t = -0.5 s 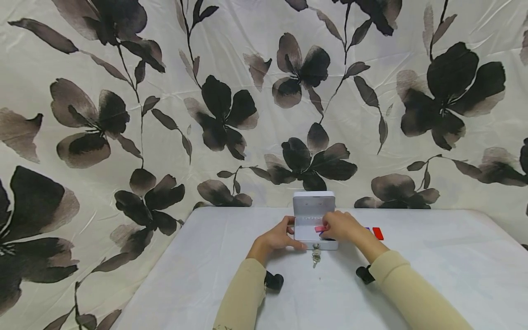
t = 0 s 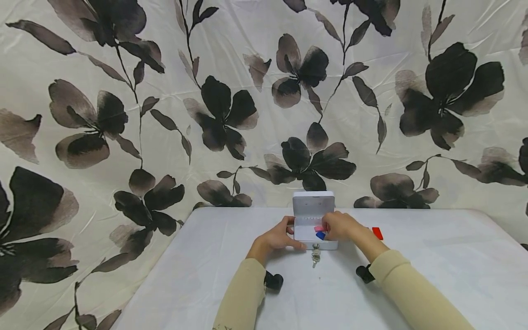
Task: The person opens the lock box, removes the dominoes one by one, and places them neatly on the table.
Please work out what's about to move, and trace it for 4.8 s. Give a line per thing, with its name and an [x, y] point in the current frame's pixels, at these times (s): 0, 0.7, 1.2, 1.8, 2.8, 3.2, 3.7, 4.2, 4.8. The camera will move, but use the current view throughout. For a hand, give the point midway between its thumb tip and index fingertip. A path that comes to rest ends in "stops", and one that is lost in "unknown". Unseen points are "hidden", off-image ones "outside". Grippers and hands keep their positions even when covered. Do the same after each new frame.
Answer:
blue domino: [321, 236] [315, 233] [310, 233] [310, 234] [307, 236] [305, 234] [305, 233] [302, 232] [308, 228]
right hand: [315, 235] [310, 234] [304, 235] [300, 234] [297, 236] [295, 234] [295, 234] [293, 232] [299, 228]

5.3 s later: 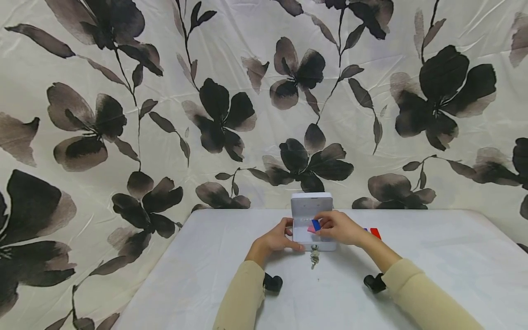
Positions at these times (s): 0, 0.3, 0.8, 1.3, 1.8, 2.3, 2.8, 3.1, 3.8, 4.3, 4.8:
blue domino: [316, 225] [327, 227] [343, 226] [365, 223] [380, 225] [385, 229] [385, 232] stops
right hand: [307, 226] [315, 227] [332, 227] [355, 226] [369, 227] [375, 229] [374, 231] [375, 231] [376, 229] [362, 225] [338, 227]

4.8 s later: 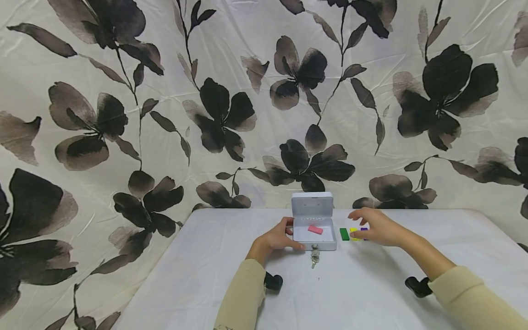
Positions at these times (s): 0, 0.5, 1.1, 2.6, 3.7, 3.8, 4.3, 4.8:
right hand: [339, 227] [321, 229] [308, 229] [304, 233] [300, 235] stops

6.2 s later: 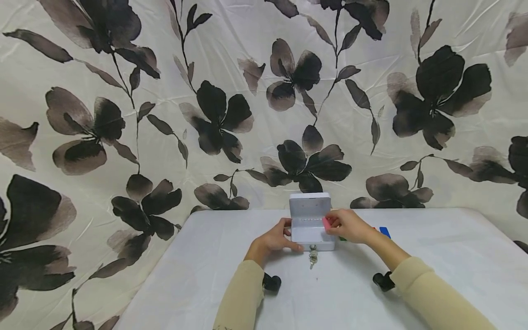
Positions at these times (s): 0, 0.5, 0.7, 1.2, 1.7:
pink domino: [328, 225] [352, 220] [367, 220] [389, 225] [395, 229]
right hand: [317, 224] [341, 221] [356, 222] [377, 226] [385, 229]

